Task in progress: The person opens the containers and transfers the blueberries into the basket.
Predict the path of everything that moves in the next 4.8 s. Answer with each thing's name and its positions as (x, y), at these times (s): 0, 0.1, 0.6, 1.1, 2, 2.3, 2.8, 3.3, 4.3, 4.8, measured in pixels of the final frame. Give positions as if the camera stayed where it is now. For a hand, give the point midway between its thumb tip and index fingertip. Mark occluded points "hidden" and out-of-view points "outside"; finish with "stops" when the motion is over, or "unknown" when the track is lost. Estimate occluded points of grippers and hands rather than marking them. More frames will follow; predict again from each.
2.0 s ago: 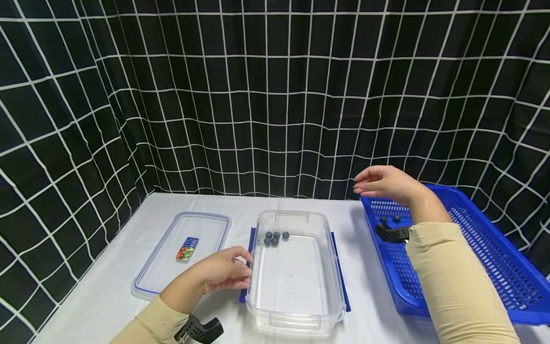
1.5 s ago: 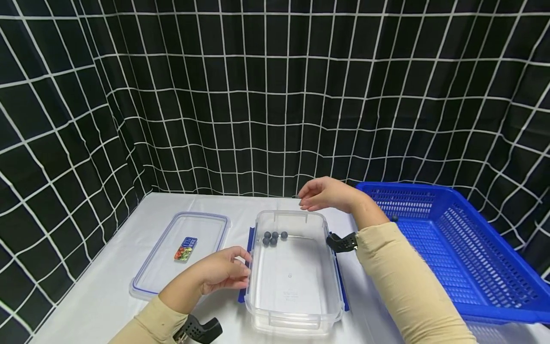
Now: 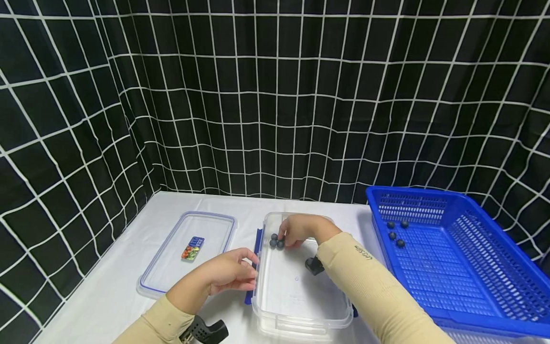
blueberry: (280, 245) (280, 245) (283, 252) (279, 246) (333, 203) (371, 203) (403, 217) (421, 225) (401, 225) (401, 225)
right hand: (296, 237) (296, 238) (296, 245) (292, 239) (340, 201) (375, 201) (405, 214) (421, 221) (423, 215) (413, 195)

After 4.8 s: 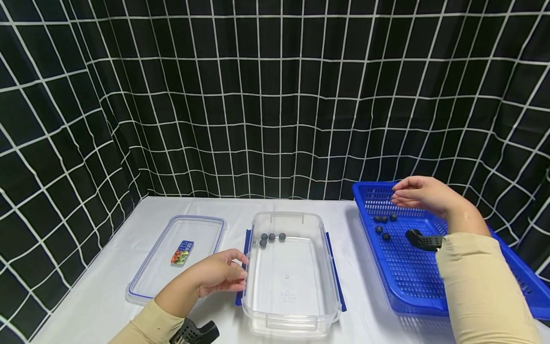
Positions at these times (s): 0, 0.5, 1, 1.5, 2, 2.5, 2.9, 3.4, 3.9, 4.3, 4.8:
blueberry: (263, 243) (263, 243) (263, 243) (263, 243) (263, 243) (263, 243) (263, 243) (262, 243) (261, 243) (259, 240) (260, 228)
right hand: (396, 189) (351, 185) (312, 197) (285, 211) (277, 220) (277, 229) (278, 232) (277, 237) (276, 239) (273, 234) (274, 224)

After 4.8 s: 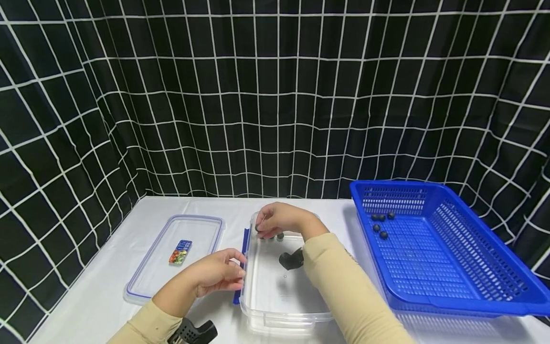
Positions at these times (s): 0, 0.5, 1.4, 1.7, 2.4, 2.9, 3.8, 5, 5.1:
blueberry: (258, 227) (265, 212) (332, 189) (359, 186) (399, 204) (404, 211) (402, 214) hidden hidden
right hand: (271, 223) (279, 208) (339, 189) (364, 186) (400, 201) (404, 208) (404, 205) (302, 197) (299, 199)

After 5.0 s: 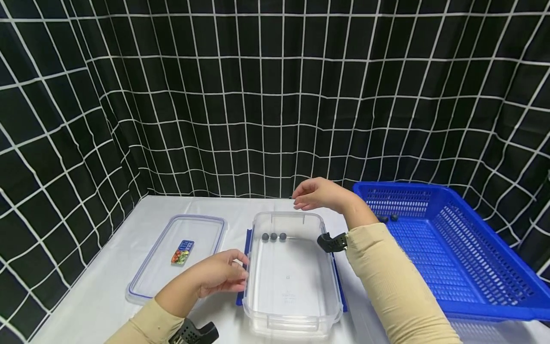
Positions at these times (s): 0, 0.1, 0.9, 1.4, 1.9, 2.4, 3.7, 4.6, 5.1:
blueberry: (265, 237) (265, 237) (265, 237) (265, 237) (263, 238) (262, 241) (257, 233) (274, 216) (313, 199)
right hand: (305, 198) (302, 200) (275, 220) (277, 225) (277, 231) (277, 236) (272, 227) (287, 212) (323, 197)

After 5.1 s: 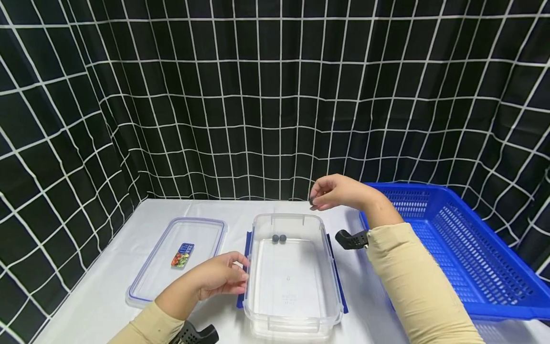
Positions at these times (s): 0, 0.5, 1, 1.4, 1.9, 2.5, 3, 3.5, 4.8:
blueberry: (312, 201) (353, 201) (380, 209) (391, 211) (399, 218) (403, 219) (400, 219) (393, 223) (393, 223)
right hand: (322, 198) (357, 199) (382, 206) (391, 207) (401, 214) (402, 214) (405, 211) (402, 202) (320, 195)

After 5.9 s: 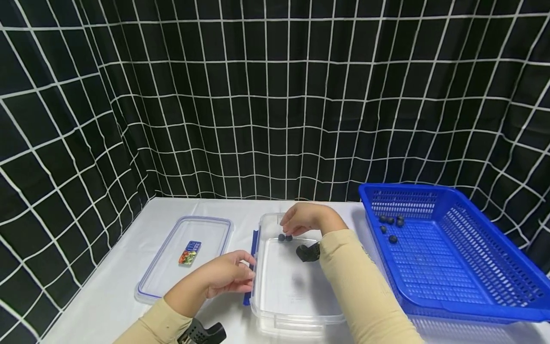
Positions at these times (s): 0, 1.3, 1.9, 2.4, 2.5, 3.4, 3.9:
blueberry: (281, 237) (268, 243) (266, 236) (268, 225) (269, 223) (321, 190) (372, 195)
right hand: (295, 223) (281, 238) (279, 230) (281, 221) (282, 218) (330, 190) (375, 194)

